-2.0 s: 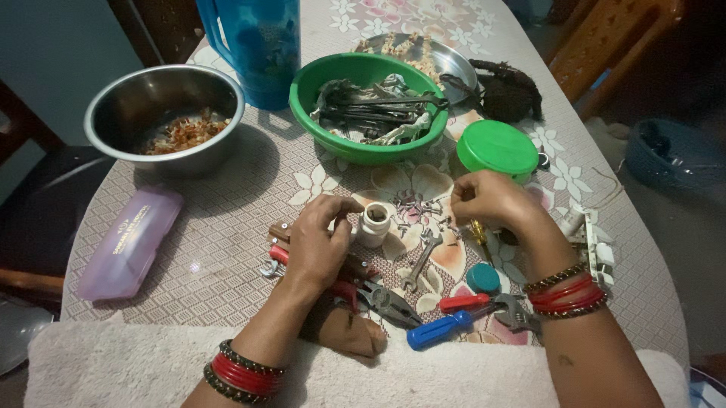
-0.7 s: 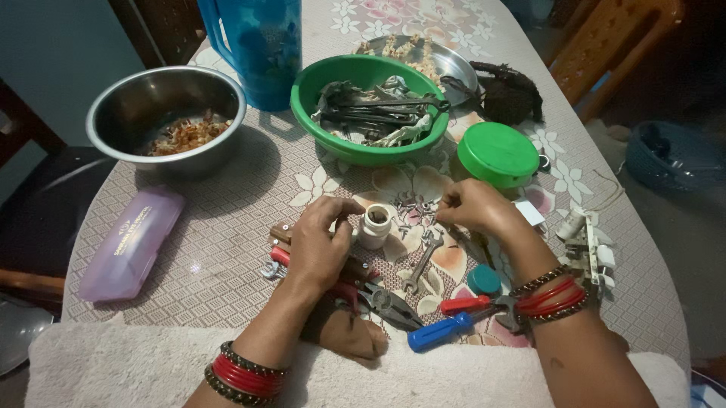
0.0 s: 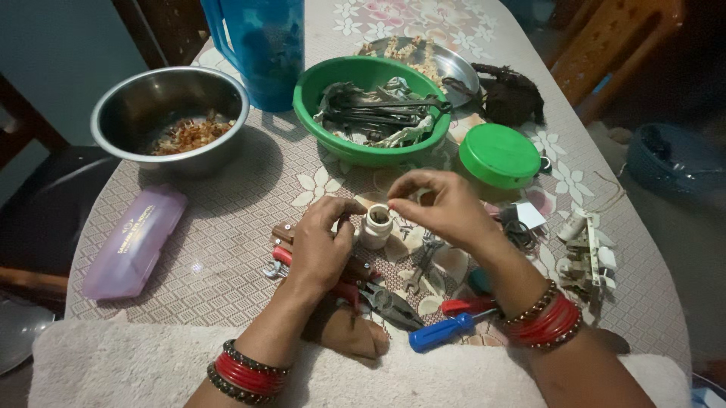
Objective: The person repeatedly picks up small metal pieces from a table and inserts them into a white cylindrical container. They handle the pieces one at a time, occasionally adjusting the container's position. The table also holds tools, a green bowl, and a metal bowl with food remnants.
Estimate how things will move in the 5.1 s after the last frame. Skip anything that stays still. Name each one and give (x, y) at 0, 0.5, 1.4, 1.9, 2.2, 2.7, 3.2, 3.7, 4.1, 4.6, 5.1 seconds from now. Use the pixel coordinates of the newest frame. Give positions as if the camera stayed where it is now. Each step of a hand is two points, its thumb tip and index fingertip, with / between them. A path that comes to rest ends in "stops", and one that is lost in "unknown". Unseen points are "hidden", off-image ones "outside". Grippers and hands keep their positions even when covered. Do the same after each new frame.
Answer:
right hand: (392, 206)/(391, 197) (408, 193)/(410, 188) (436, 204)/(433, 195) (421, 196)/(421, 187) (391, 211)/(388, 200) (450, 206)/(451, 199) (447, 213)/(445, 208) (407, 201)/(403, 194) (386, 215)/(386, 201) (414, 229)/(410, 219) (395, 224)/(395, 211)

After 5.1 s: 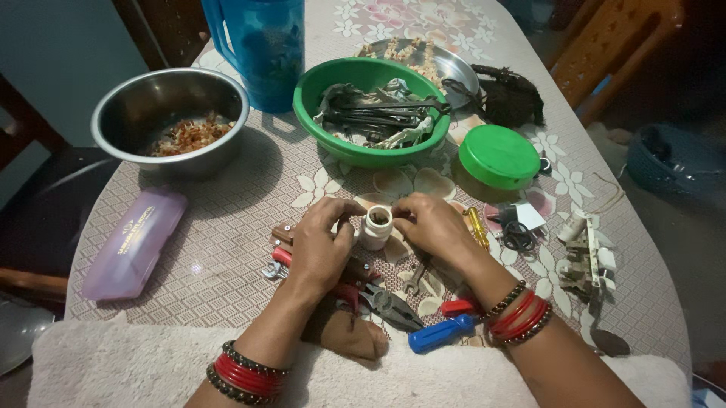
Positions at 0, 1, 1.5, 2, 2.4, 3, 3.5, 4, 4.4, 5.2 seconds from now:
right hand: (394, 224)/(395, 212) (384, 205)/(382, 196) (407, 225)/(403, 212) (406, 231)/(403, 224) (402, 226)/(399, 215) (382, 215)/(379, 203) (408, 213)/(409, 202) (408, 228)/(410, 220) (410, 218)/(415, 212) (406, 227)/(410, 219)

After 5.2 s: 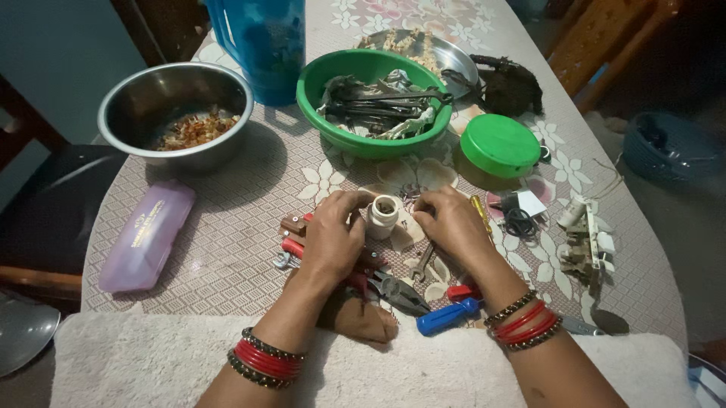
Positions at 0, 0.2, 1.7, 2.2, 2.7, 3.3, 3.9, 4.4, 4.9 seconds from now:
left hand: (360, 217)/(368, 197) (362, 217)/(368, 197) (360, 217)/(369, 196) (360, 216)/(369, 197) (362, 218)/(370, 197) (367, 215)/(372, 196) (387, 225)/(377, 192) stops
right hand: (417, 217)/(421, 210) (417, 204)/(423, 200) (461, 183)/(460, 169) (448, 193)/(445, 181) (431, 191)/(431, 185) (396, 209)/(395, 201) (423, 186)/(422, 169) (415, 199)/(415, 191) (414, 268)/(413, 257)

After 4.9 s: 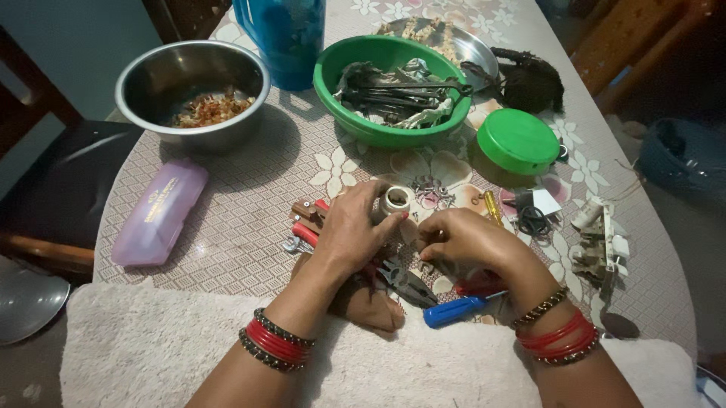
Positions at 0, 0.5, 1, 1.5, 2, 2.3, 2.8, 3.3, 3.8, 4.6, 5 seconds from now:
right hand: (424, 259)/(422, 248) (422, 195)/(422, 185) (430, 209)/(431, 199) (428, 239)/(432, 233) (428, 190)/(427, 186) (434, 200)/(434, 190) (416, 216)/(417, 203) (423, 195)/(425, 188) (446, 185)/(447, 178) (478, 220)/(484, 212) (481, 207)/(491, 211)

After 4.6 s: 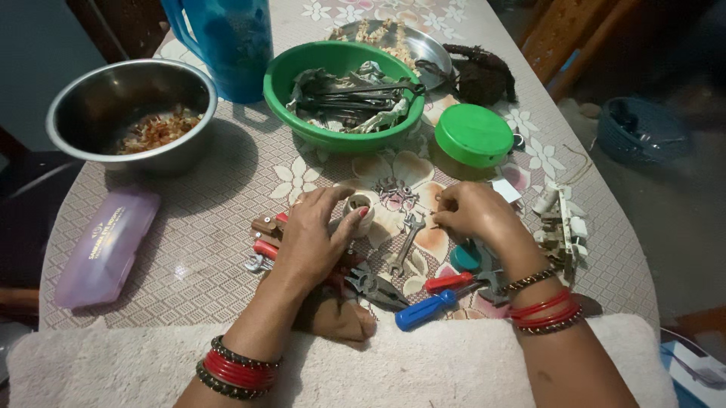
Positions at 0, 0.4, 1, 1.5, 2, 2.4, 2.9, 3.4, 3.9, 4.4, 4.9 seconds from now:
left hand: (363, 213)/(351, 191) (364, 214)/(350, 191) (369, 231)/(358, 194) stops
right hand: (439, 218)/(445, 210) (440, 206)/(450, 208) (377, 206)/(376, 193) (438, 223)/(437, 218) (408, 226)/(404, 214) (410, 217)/(411, 212) (412, 210)/(416, 205) (412, 209)/(412, 200) (404, 208)/(408, 203) (423, 199)/(427, 193) (429, 190)/(430, 187)

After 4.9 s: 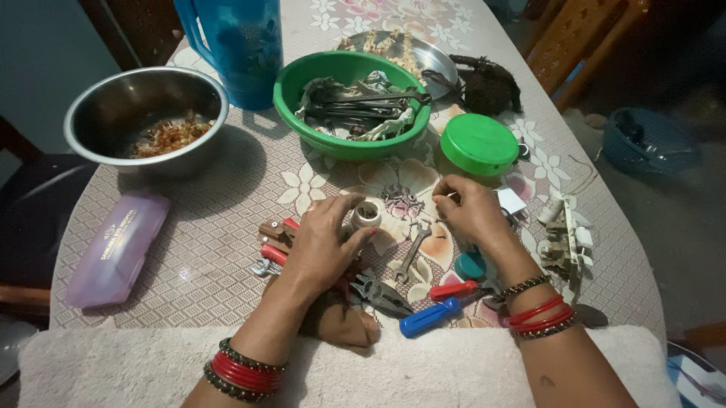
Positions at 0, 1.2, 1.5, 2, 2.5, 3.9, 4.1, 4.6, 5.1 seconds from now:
right hand: (436, 198)/(438, 196) (433, 194)/(436, 189) (431, 194)/(433, 187) (428, 191)/(431, 182) (395, 201)/(395, 191) (440, 196)/(443, 189) (440, 201)/(440, 190) (452, 190)/(451, 183) (417, 208)/(409, 197)

